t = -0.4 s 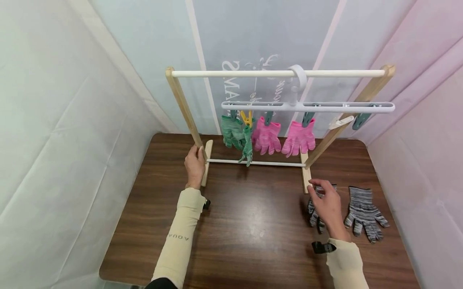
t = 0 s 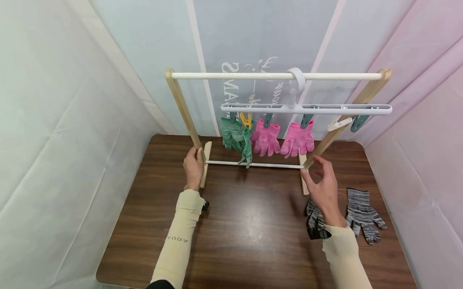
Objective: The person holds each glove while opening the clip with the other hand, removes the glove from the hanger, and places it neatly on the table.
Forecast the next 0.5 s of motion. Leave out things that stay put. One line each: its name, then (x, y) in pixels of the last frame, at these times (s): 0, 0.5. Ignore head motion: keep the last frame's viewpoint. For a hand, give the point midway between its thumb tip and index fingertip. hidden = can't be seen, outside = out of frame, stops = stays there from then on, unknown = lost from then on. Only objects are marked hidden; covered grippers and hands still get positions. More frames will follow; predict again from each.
right hand: (314, 163) (311, 145)

